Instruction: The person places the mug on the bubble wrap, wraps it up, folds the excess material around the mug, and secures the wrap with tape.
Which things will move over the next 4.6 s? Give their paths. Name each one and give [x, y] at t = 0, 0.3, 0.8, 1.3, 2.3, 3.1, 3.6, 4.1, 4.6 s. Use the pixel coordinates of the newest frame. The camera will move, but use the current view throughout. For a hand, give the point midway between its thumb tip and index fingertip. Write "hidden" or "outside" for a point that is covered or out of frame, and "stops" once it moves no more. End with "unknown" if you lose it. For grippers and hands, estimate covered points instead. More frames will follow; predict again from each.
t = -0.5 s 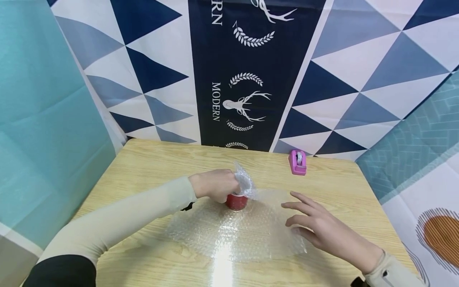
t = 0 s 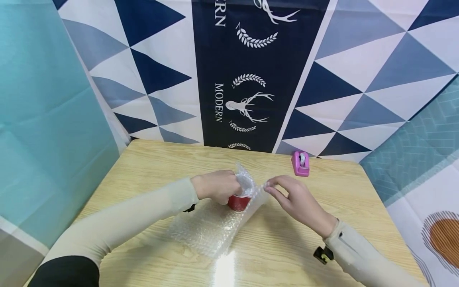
clear bubble wrap sheet: [224, 217] [222, 215] [221, 215] [222, 215] [217, 215] [215, 213] [215, 214] [225, 212] [236, 198]
left hand: [237, 195] [236, 197] [236, 196] [232, 195] [234, 190] [218, 185] [202, 206] [212, 210] [241, 187]
right hand: [273, 190] [263, 176] [253, 189] [252, 197] [246, 198] [249, 201] stops

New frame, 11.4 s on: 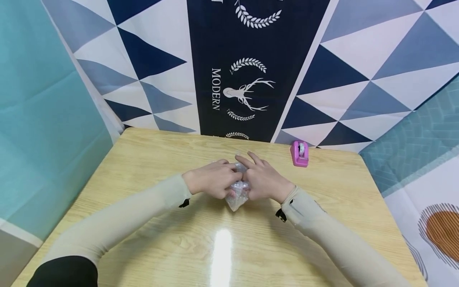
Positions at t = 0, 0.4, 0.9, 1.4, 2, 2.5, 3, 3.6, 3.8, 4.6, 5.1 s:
clear bubble wrap sheet: [238, 190] [238, 190] [238, 191] [238, 191] [237, 191] [237, 185] [237, 183] [231, 180] stops
red mug: [238, 187] [238, 188] [238, 188] [238, 188] [238, 188] [237, 184] [237, 182] [232, 178] stops
left hand: [245, 189] [244, 190] [244, 191] [244, 191] [243, 191] [238, 182] [232, 180] [226, 174] [224, 172] [225, 172] [222, 166]
right hand: [254, 188] [250, 187] [253, 189] [254, 191] [251, 189] [255, 182] [260, 178] [248, 172] [246, 171] [266, 174] [277, 171]

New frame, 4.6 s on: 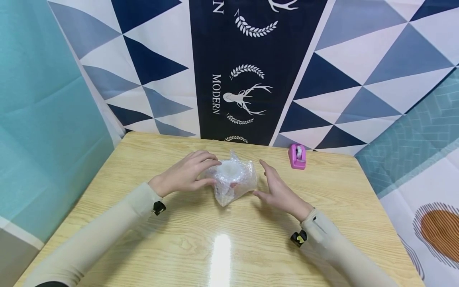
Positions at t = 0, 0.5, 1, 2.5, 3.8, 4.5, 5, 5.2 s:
pink tape dispenser: [298, 156] [298, 156] [298, 156] [298, 156] [293, 177] [289, 194] stops
left hand: [226, 173] [223, 167] [251, 164] [305, 191] [297, 187] [291, 184] [291, 190] [290, 186]
right hand: [265, 175] [275, 172] [297, 164] [311, 159] [309, 183] [301, 202] stops

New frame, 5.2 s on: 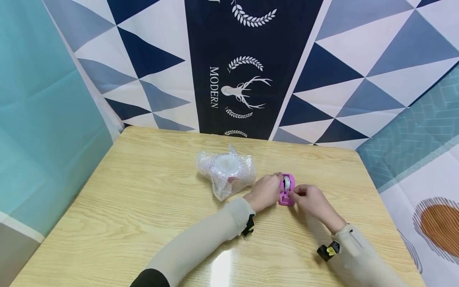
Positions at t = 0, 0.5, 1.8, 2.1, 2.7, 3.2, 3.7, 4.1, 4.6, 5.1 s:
strip of clear tape: hidden [289, 187] [293, 201] [292, 209] [289, 209] [288, 209] [292, 202] stops
right hand: [298, 195] [299, 192] [300, 209] [300, 216] [299, 220] [298, 221] [302, 205] [297, 203] [296, 206] [297, 208]

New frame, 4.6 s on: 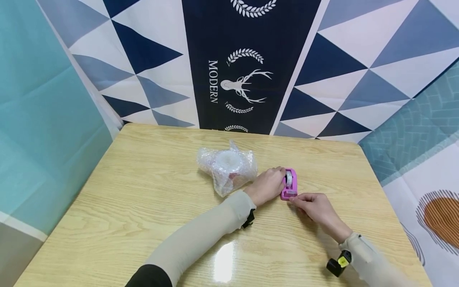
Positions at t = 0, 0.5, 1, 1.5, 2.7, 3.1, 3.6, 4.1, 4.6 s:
pink tape dispenser: [290, 184] [289, 185] [290, 184] [291, 184] [279, 187] stops
strip of clear tape: [290, 198] [291, 198] [290, 200] [291, 205] [279, 199] [271, 182] [247, 153] [224, 147] [221, 151]
left hand: [292, 175] [292, 175] [292, 175] [290, 178] [284, 198] [273, 177] [244, 152] [223, 146] [221, 148]
right hand: [298, 201] [299, 203] [299, 205] [297, 209] [289, 204] [283, 188] [261, 156] [238, 152] [232, 158]

